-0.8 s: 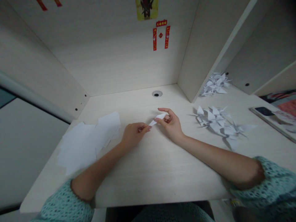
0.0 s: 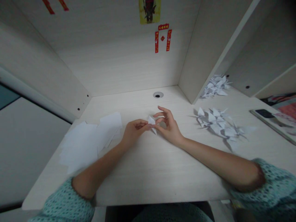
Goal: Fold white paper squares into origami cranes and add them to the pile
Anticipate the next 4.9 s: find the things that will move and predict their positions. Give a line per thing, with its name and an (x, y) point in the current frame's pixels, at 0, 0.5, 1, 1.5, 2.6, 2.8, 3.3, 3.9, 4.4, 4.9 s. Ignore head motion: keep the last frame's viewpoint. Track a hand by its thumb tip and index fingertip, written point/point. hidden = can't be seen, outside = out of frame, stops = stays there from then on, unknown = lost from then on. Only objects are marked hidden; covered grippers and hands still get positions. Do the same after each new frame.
left hand: (151, 125)/(150, 125) (153, 127)/(150, 126) (154, 128)/(152, 118) (152, 127)/(150, 118) (150, 125)/(151, 122) (151, 126)/(151, 121) (152, 127)/(151, 121) (152, 127)/(151, 119) (151, 126)/(149, 117) (154, 128)/(149, 125)
right hand: (153, 127)/(158, 108) (154, 122)/(152, 120) (154, 123)/(152, 121) (153, 125)/(152, 123) (153, 126)/(152, 124) (152, 127)/(152, 126) (153, 125)/(153, 125) (154, 127)/(151, 126) (155, 127)/(150, 123) (153, 127)/(154, 126)

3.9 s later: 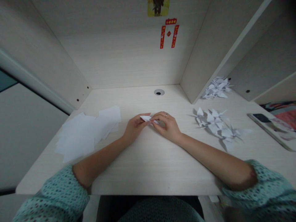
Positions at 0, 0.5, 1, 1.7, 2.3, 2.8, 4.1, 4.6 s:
partly folded white paper crane: (147, 118) (148, 118) (153, 118) (153, 117) (153, 117) (149, 119) (149, 121) (149, 122)
left hand: (150, 122)/(150, 115) (149, 122)/(148, 113) (152, 124)/(148, 121) (152, 123)/(148, 121) (149, 122)/(148, 121) (149, 120)/(147, 112) (150, 120)/(150, 125) (151, 121)/(150, 126)
right hand: (153, 122)/(150, 122) (153, 122)/(149, 118) (152, 123)/(152, 121) (152, 123)/(153, 121) (151, 122)/(152, 121) (152, 121)/(153, 113) (150, 123)/(149, 118) (150, 124)/(149, 117)

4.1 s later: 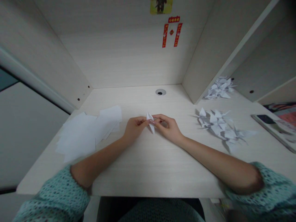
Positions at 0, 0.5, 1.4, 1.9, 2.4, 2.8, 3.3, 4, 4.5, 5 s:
left hand: (151, 120)/(151, 125) (153, 121)/(151, 126) (148, 116)/(149, 122) (148, 115)/(150, 121) (150, 117)/(152, 124) (152, 120)/(152, 130) (152, 121)/(154, 123) (150, 119)/(151, 119) stops
right hand: (152, 123)/(151, 118) (152, 124)/(150, 117) (153, 123)/(149, 117) (153, 124)/(150, 116) (154, 126)/(150, 122) (152, 126)/(152, 126) (151, 125)/(152, 125) (153, 121)/(153, 120) (152, 121)/(153, 122) (152, 121)/(154, 125)

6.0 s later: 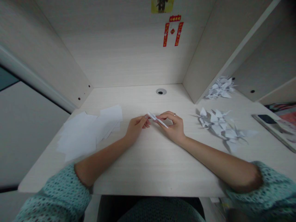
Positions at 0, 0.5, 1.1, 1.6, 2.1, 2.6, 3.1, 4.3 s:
left hand: (147, 115)/(152, 122) (150, 117)/(150, 125) (150, 117)/(152, 119) (152, 119)/(154, 120) (151, 117)/(153, 120) stops
right hand: (157, 121)/(156, 119) (153, 126)/(150, 123) (153, 125)/(150, 122) (152, 123)/(153, 123) (154, 121)/(153, 122) (152, 123)/(151, 122) (153, 122)/(152, 122) (153, 121)/(153, 117)

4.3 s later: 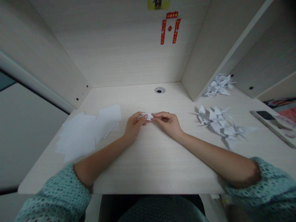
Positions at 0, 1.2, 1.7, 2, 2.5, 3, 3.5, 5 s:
partly folded white paper crane: (149, 117) (150, 117) (150, 117) (151, 118) (152, 118) (155, 115) (155, 116) (152, 118)
left hand: (148, 116)/(149, 117) (149, 117)/(149, 116) (149, 116)/(150, 116) (149, 116)/(151, 115) (149, 118)/(152, 114) (154, 123)/(148, 116) (151, 121)/(149, 119) (152, 121)/(153, 123)

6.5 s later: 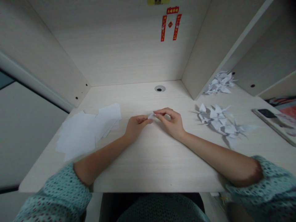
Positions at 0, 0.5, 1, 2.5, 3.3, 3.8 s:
left hand: (153, 120)/(152, 122) (154, 121)/(153, 123) (152, 119)/(151, 120) (150, 114)/(150, 117) (152, 117)/(152, 120) (152, 118)/(152, 120)

